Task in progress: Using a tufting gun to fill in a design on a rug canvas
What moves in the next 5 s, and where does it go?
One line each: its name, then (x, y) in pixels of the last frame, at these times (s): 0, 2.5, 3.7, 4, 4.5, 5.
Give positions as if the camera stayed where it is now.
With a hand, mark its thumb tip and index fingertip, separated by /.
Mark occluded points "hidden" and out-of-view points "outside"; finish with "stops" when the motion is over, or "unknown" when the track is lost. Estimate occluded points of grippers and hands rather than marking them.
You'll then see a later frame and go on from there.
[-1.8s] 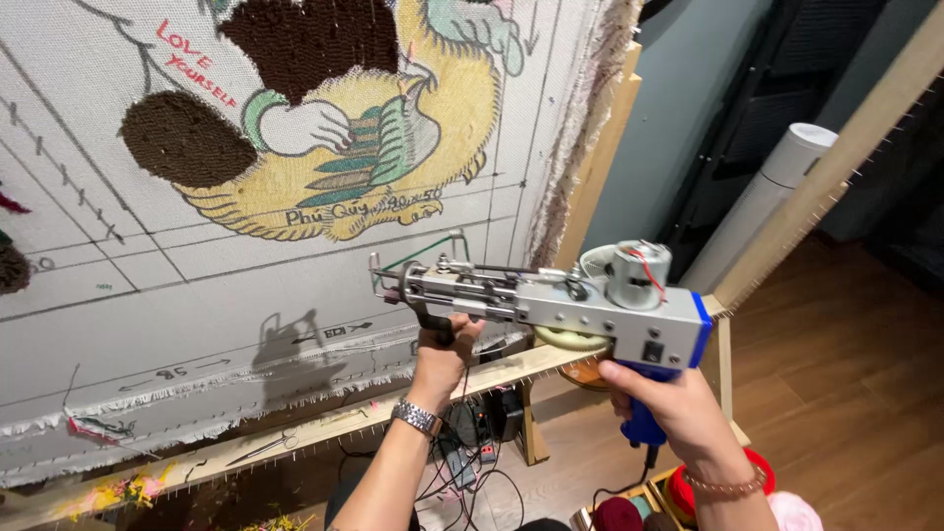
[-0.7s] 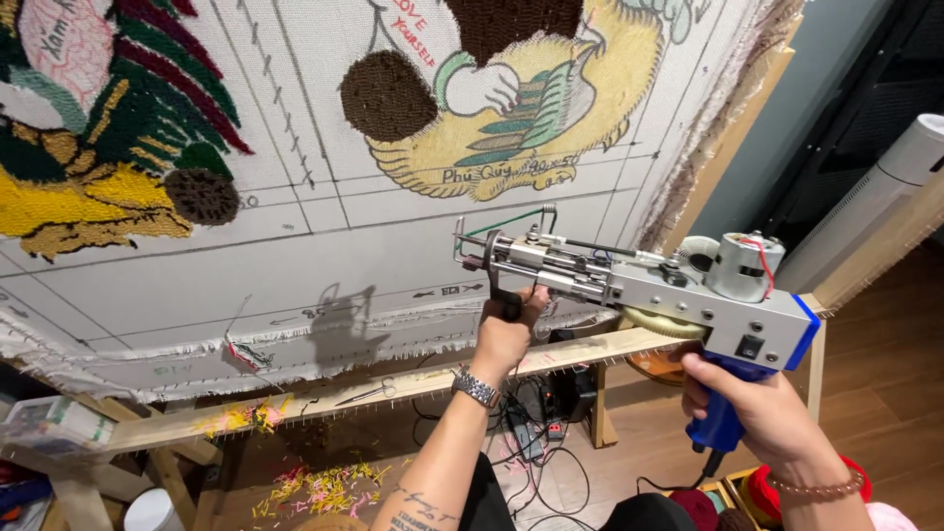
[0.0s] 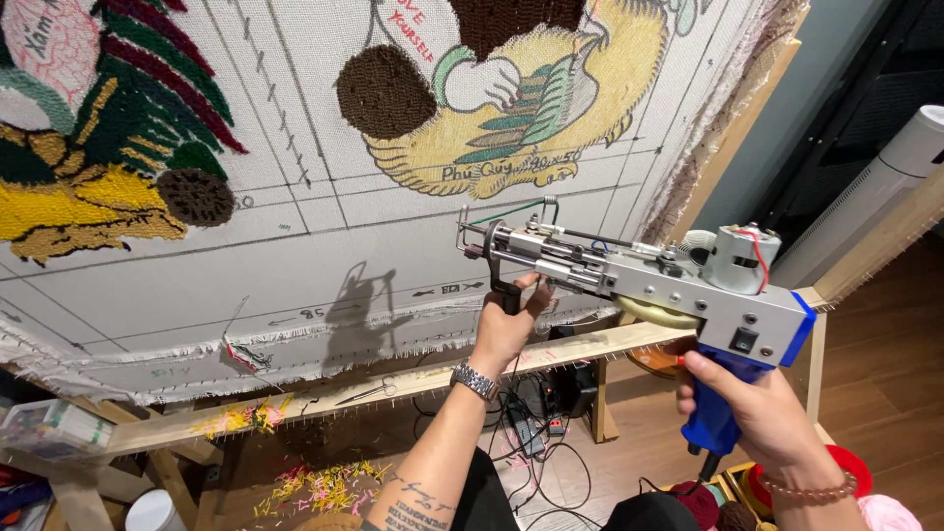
silver and blue tufting gun: (664, 288) (608, 409) (587, 364) (558, 374) (560, 347) (584, 382)
dark green yarn ball with loose strand: hidden hidden hidden (756, 423) (791, 363) (740, 309)
left hand: (546, 288)/(539, 277) (536, 327)/(531, 342) (534, 293)/(532, 304) (512, 298)/(511, 306) (510, 307)/(509, 313) (511, 320)/(513, 322)

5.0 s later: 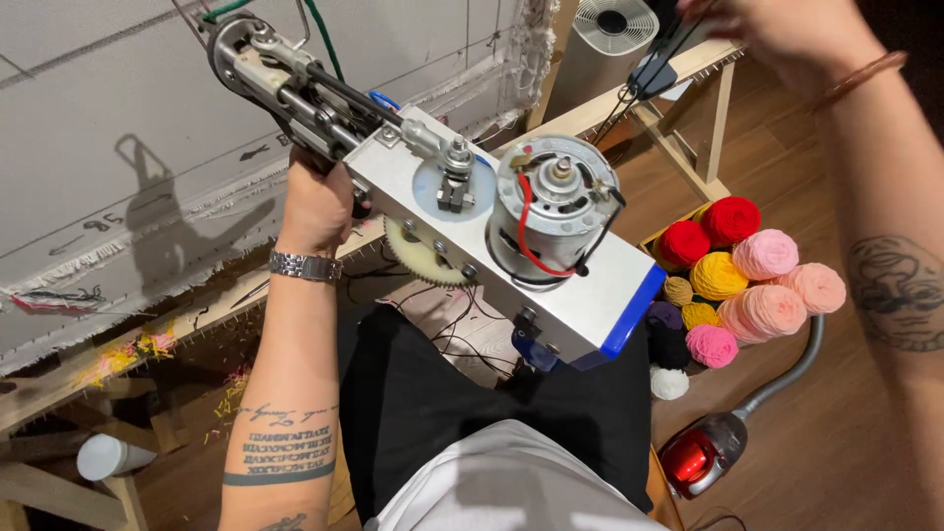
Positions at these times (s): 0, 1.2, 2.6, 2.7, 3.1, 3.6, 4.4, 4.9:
silver and blue tufting gun: (472, 221) (500, 223) (547, 141) (542, 109) (531, 81) (542, 86) (552, 182) (569, 199)
dark green yarn ball with loose strand: (649, 71) hidden (542, 298) stops
left hand: (358, 166)/(360, 169) (382, 180)/(389, 178) (416, 126)/(422, 141) (403, 114)/(408, 127) (393, 105)/(390, 107) (392, 116)/(390, 112) (422, 206)/(415, 199) (440, 216)/(427, 197)
right hand: (675, 11)/(666, 25) (602, 158)/(604, 157) (653, 227)/(573, 183) (655, 241)/(577, 180) (566, 165)/(568, 166) (558, 183)/(566, 192) (578, 253)/(578, 264) (591, 260)/(590, 259)

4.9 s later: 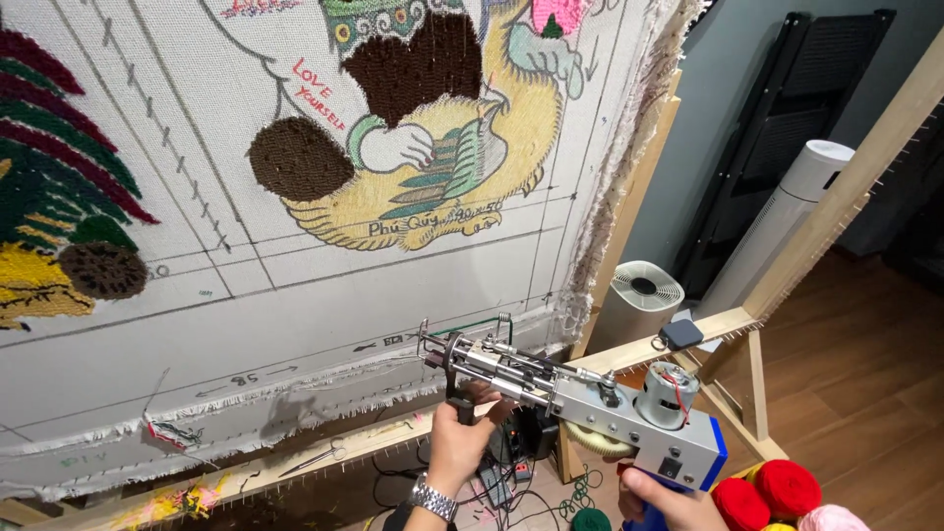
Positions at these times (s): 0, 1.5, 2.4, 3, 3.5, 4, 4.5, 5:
silver and blue tufting gun: (605, 413) (546, 394) (605, 353) (549, 359) (553, 342) (569, 354) (587, 356) (588, 354)
left hand: (505, 409)/(496, 393) (477, 404)/(458, 428) (521, 337)/(496, 364) (474, 341)/(448, 363) (471, 328)/(446, 349) (488, 339)/(468, 352) (501, 342)/(480, 353) (504, 346)/(483, 350)
right hand: (624, 470)/(624, 471) (583, 453)/(586, 430) (624, 431)/(633, 412) (564, 428)/(581, 435) (568, 410)/(584, 440) (582, 427)/(589, 452) (604, 426)/(612, 439) (607, 430)/(617, 445)

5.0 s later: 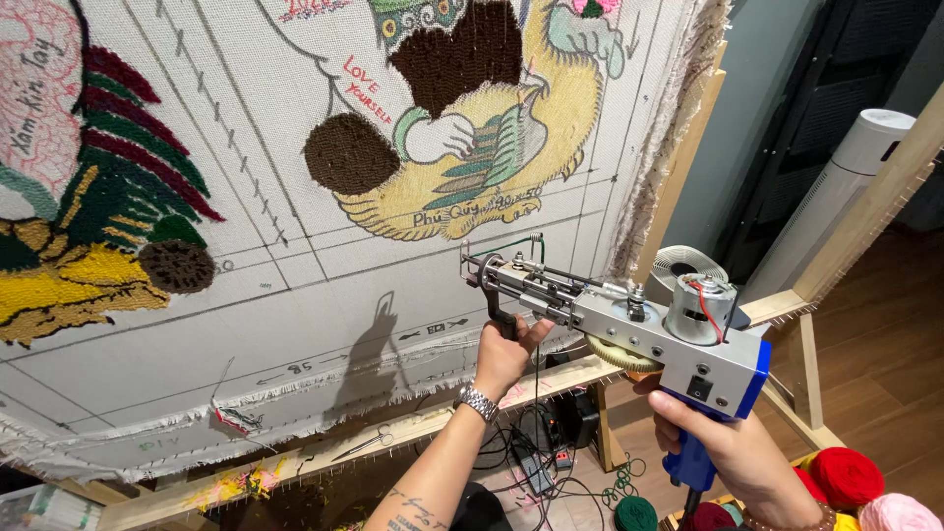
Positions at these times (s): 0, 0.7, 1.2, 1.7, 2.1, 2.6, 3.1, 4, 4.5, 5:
silver and blue tufting gun: (631, 327) (625, 315) (602, 290) (639, 289) (673, 304) (679, 321) (668, 324) (654, 228) (659, 155) (709, 60)
left hand: (546, 323)/(525, 328) (538, 300)/(519, 318) (524, 296)/(502, 317) (542, 289)/(531, 308) (560, 295)/(553, 306) (564, 307)/(554, 321) (552, 314)/(549, 323) (517, 260)/(503, 256) (520, 217)/(510, 218) (581, 158)/(557, 150)
right hand: (655, 397)/(665, 412) (649, 378)/(646, 379) (660, 367)/(640, 356) (681, 358)/(675, 353) (715, 385)/(718, 395) (729, 410)/(732, 425) (714, 412)/(721, 425) (692, 266)/(704, 273) (723, 164)/(725, 165) (780, 71)/(802, 85)

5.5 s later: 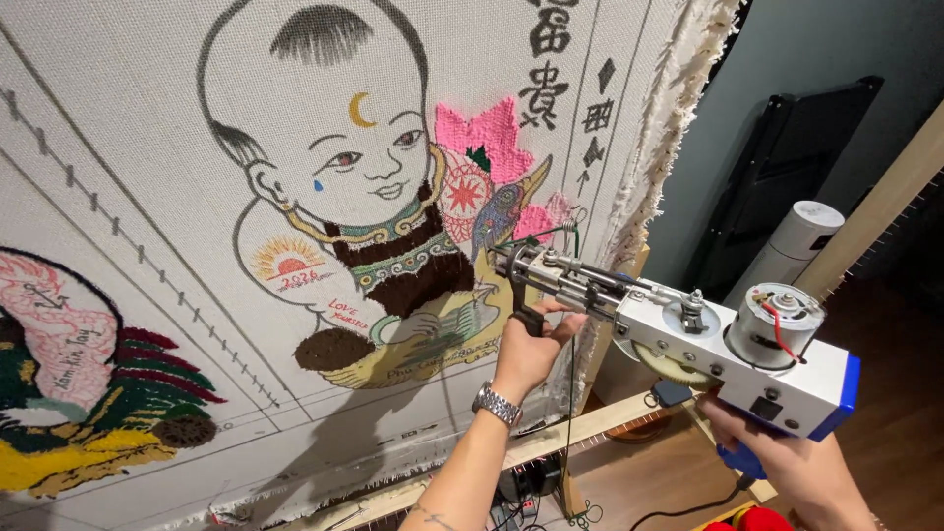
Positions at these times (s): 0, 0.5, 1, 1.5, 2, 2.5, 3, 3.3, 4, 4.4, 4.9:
silver and blue tufting gun: (681, 336) (706, 317) (696, 305) (681, 304) (637, 298) (615, 297) (614, 297) (624, 302) (665, 306) (684, 318) (655, 303)
left hand: (581, 319)/(570, 317) (589, 289)/(586, 287) (588, 284)/(580, 279) (581, 279)/(574, 274) (557, 269)/(544, 264) (543, 261)/(528, 249) (540, 261)/(524, 249) (541, 260)/(533, 247) (571, 277)/(555, 271) (586, 287)/(566, 277) (567, 276)/(549, 267)
right hand: (710, 409)/(717, 404) (716, 385)/(736, 402) (706, 376)/(723, 384) (692, 372)/(710, 385) (643, 383)/(653, 374) (599, 376)/(602, 375) (595, 376)/(605, 382) (600, 383)/(609, 382) (667, 385)/(672, 392) (692, 405)/(713, 424) (671, 389)/(657, 369)

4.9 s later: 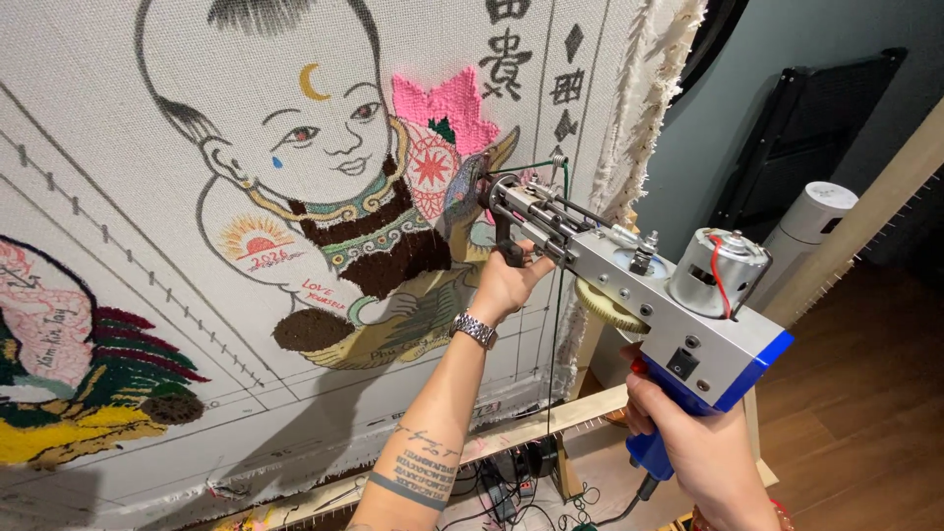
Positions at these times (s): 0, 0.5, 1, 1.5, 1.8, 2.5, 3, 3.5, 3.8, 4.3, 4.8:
silver and blue tufting gun: (631, 288) (603, 273) (605, 271) (629, 267) (678, 278) (671, 287) (738, 290) (743, 288) (738, 290) (709, 289) (677, 285)
left hand: (548, 260)/(532, 251) (536, 247)/(518, 235) (546, 237)/(546, 226) (553, 244)/(537, 245) (581, 271)/(587, 273) (587, 282)/(579, 279) (526, 222)/(517, 208) (486, 166)/(483, 165) (474, 180)/(473, 180) (494, 225)/(495, 240) (580, 280)/(568, 270)
right hand: (634, 376)/(623, 355) (593, 356)/(593, 360) (589, 361)/(595, 365) (624, 340)/(636, 345) (688, 365)/(700, 373) (683, 380)/(698, 388) (741, 380)/(755, 379) (745, 382)/(761, 376) (740, 383)/(746, 376) (717, 382)/(727, 372) (690, 377)/(708, 380)

